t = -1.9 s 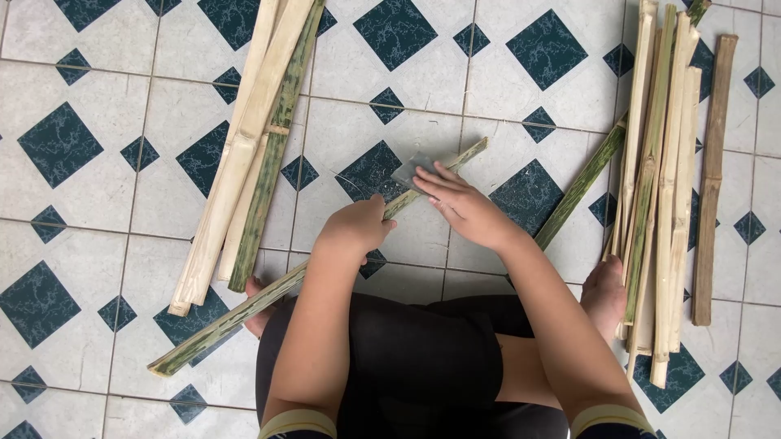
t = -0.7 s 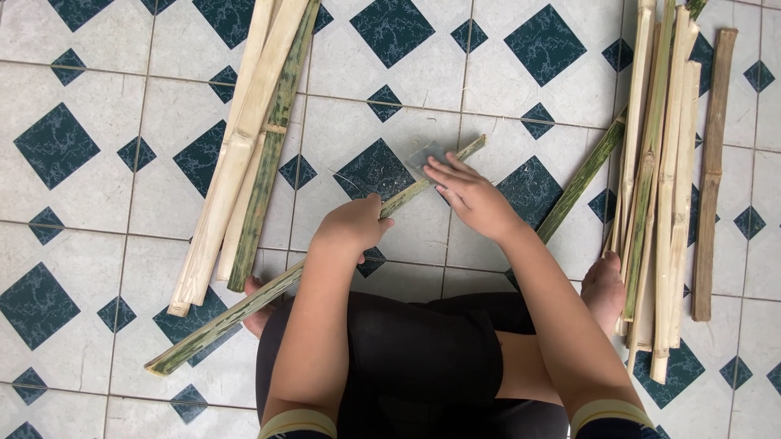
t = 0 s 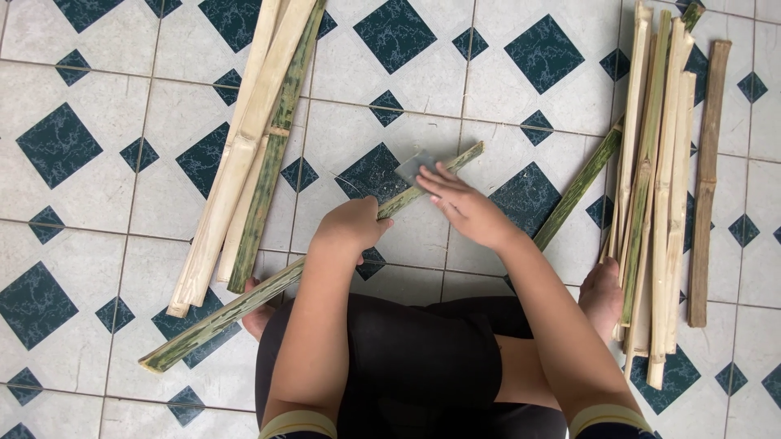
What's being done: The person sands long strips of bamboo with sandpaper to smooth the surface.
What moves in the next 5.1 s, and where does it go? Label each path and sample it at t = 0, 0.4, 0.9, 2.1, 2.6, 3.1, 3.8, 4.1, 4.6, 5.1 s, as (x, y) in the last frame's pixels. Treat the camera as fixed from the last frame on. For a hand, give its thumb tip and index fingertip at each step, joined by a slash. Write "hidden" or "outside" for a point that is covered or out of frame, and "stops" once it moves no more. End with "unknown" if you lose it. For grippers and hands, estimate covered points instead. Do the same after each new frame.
split bamboo strip, mottled green outside and pale inside: (338, 239) (338, 240) (338, 240) (341, 239) (338, 235) (338, 231) (358, 237) (362, 238) (373, 244) (378, 231)
small gray sandpaper piece: (417, 172) (416, 173) (435, 159) (426, 174) (411, 177) (441, 163) (415, 194) (427, 189) (446, 182) (455, 177)
left hand: (381, 222)/(366, 216) (383, 221)/(367, 215) (383, 223)/(367, 215) (383, 221)/(369, 212) (379, 216)/(365, 205) (374, 227)/(363, 201) (384, 231)/(380, 202) (392, 236)/(383, 206) (406, 233)/(387, 211) (411, 224)/(392, 214)
right hand: (433, 196)/(412, 174) (434, 197)/(415, 176) (445, 189)/(429, 164) (440, 192)/(425, 172) (423, 201)/(403, 178) (441, 187)/(428, 162) (422, 215)/(400, 196) (433, 208)/(415, 187) (446, 210)/(430, 188) (452, 206)/(439, 183)

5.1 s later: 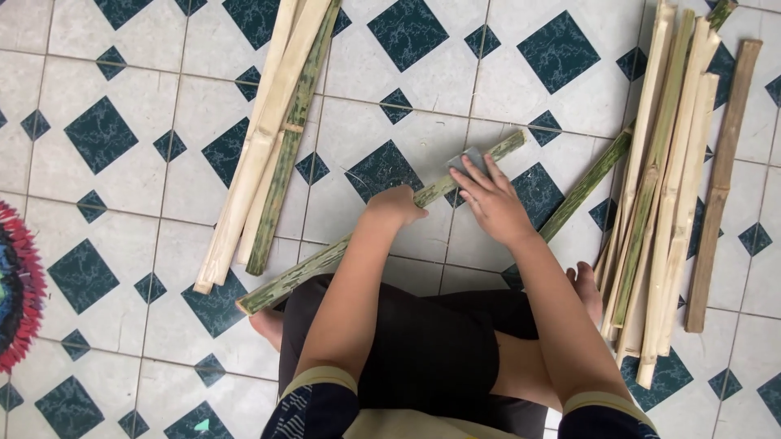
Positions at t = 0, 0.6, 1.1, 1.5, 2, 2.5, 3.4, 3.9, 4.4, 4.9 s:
split bamboo strip, mottled green outside and pale inside: (390, 215) (389, 200) (389, 198) (386, 233) (395, 247) (390, 242) stops
small gray sandpaper piece: (466, 166) (469, 178) (441, 182) (450, 196) (428, 200) (452, 168) (452, 167) (431, 180) (436, 180) (450, 172)
left hand: (422, 209)/(405, 199) (412, 195)/(411, 182) (405, 202)/(406, 185) (399, 225)/(402, 202) (417, 230)/(413, 229) (415, 217)/(407, 226) (410, 222)/(404, 225) stops
right hand: (462, 194)/(451, 170) (464, 199)/(453, 166) (430, 214)/(420, 182) (444, 222)/(435, 190) (455, 223)/(425, 193) (468, 205)/(449, 170) (466, 195)/(448, 164) (455, 206)/(424, 176) (454, 201)/(427, 178) (471, 192)/(441, 170)

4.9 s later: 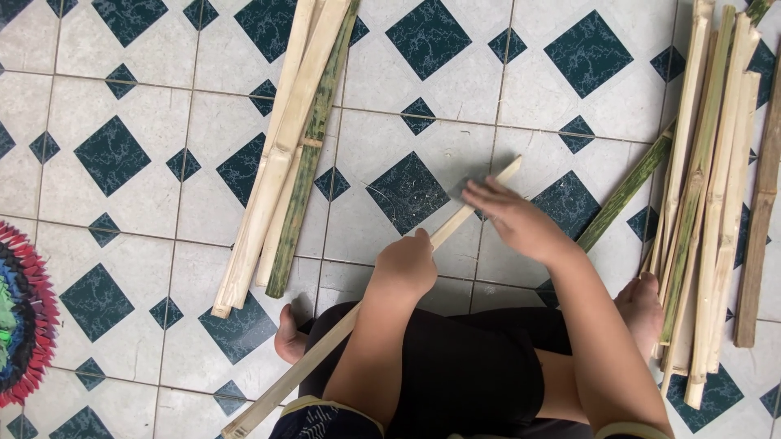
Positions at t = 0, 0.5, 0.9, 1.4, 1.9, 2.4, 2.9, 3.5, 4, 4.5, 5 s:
small gray sandpaper piece: (471, 191) (469, 197) (456, 206) (473, 192) (442, 205) (447, 202) (449, 199) (456, 198) (435, 216) (442, 211) (461, 202)
left hand: (423, 246)/(417, 249) (427, 245)/(422, 248) (429, 247)/(422, 251) (427, 247)/(419, 258) (420, 252)/(409, 248) (419, 255)/(410, 245) (414, 259)/(408, 248) stops
right hand: (495, 212)/(461, 189) (481, 219)/(459, 193) (478, 229)/(449, 206) (485, 215)/(469, 192) (459, 231)/(434, 205) (459, 230)/(437, 202) (463, 220)/(443, 196) (471, 221)/(451, 197) (452, 237)/(434, 219) (455, 231)/(435, 207) (470, 220)/(461, 200)

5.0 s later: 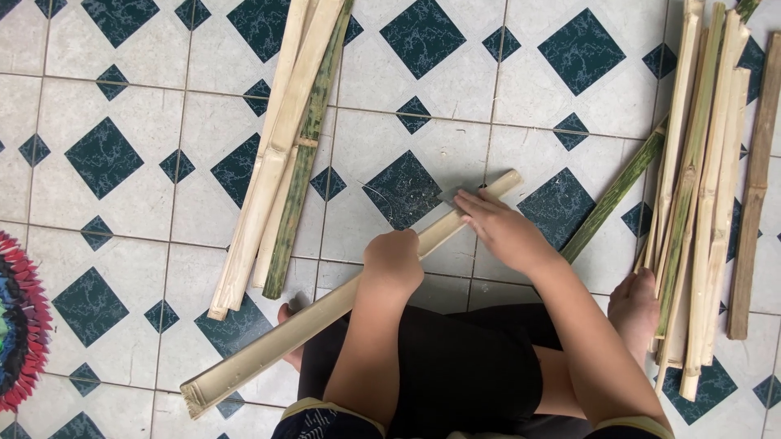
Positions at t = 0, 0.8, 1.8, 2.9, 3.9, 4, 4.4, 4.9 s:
split bamboo strip, mottled green outside and pale inside: (388, 265) (389, 265) (386, 265) (384, 264) (383, 266) (382, 265) (371, 259) (361, 252)
small gray sandpaper piece: (458, 199) (447, 207) (434, 218) (430, 219) (460, 194) (446, 205) (434, 209) (448, 193)
left hand: (407, 259)/(407, 246) (411, 257)/(403, 250) (405, 259)/(403, 252) (403, 257)/(403, 251) (401, 263)/(400, 252) (402, 262)/(400, 250) (391, 260)/(396, 241) (379, 253)/(391, 234)
right hand: (467, 217)/(457, 197) (462, 227)/(441, 206) (453, 241)/(432, 222) (441, 243)/(424, 220) (468, 210)/(453, 192) (464, 223)/(437, 206) (452, 231)/(429, 215) (458, 220)/(447, 194)

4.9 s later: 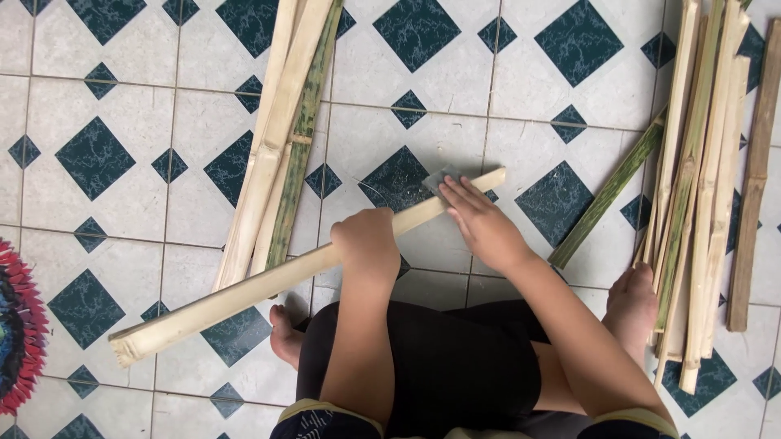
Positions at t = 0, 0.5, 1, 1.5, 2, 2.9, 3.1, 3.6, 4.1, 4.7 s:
split bamboo strip, mottled green outside and pale inside: (354, 245) (359, 253) (369, 254) (370, 260) (376, 254) stops
small gray sandpaper piece: (442, 184) (434, 190) (435, 191) (433, 191) (422, 203) (432, 206) (452, 191) (446, 194) (433, 205) (435, 199)
left hand: (372, 246)/(384, 227) (384, 248)/(387, 231) (419, 252)/(394, 236) (413, 241)/(397, 238) (412, 230)/(406, 233) (412, 224)/(404, 232) (410, 225)/(404, 230) (408, 230)/(404, 232) (406, 235)/(402, 233) (412, 225)/(403, 232)
right hand: (452, 212)/(440, 185) (442, 223)/(428, 194) (456, 223)/(431, 190) (455, 222)/(428, 194) (436, 231)/(415, 207) (444, 235)/(423, 207) (462, 218)/(445, 193) (459, 218)/(434, 192) (453, 229)/(426, 205) (453, 226)/(428, 199)

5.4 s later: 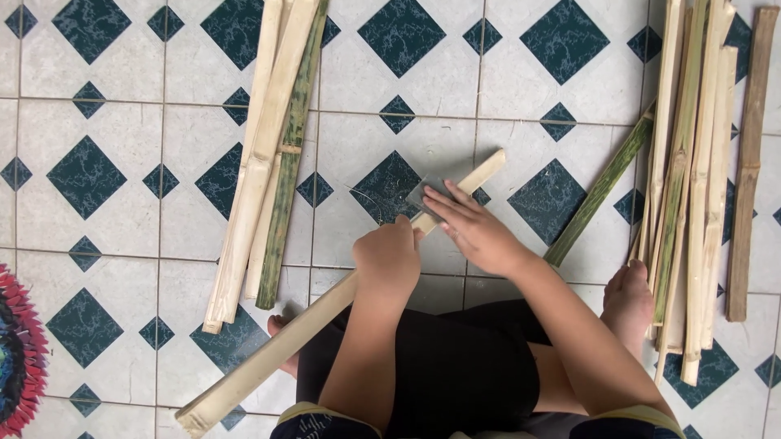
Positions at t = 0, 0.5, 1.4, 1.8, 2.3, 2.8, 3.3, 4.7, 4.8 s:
split bamboo strip, mottled green outside and pale inside: (378, 260) (385, 256) (382, 248) (380, 242) (380, 215) (405, 174) (401, 177) (395, 191) (396, 194)
small gray sandpaper piece: (428, 196) (442, 183) (447, 188) (433, 200) (455, 174) (469, 167) (491, 157) (466, 161) (466, 160)
left hand: (416, 228)/(400, 235) (421, 248)/(401, 238) (411, 240)/(400, 228) (406, 236)/(400, 221) (399, 221)/(400, 202) (430, 178)/(432, 164) (426, 176)/(430, 167) (421, 186)/(422, 172) (421, 193)/(421, 181)
right hand: (445, 223)/(422, 197) (454, 211)/(434, 185) (462, 209)/(441, 183) (448, 223)/(426, 198) (458, 201)/(449, 175) (465, 195)/(463, 168) (484, 183)/(486, 154) (466, 191)/(459, 162) (470, 187)/(461, 159)

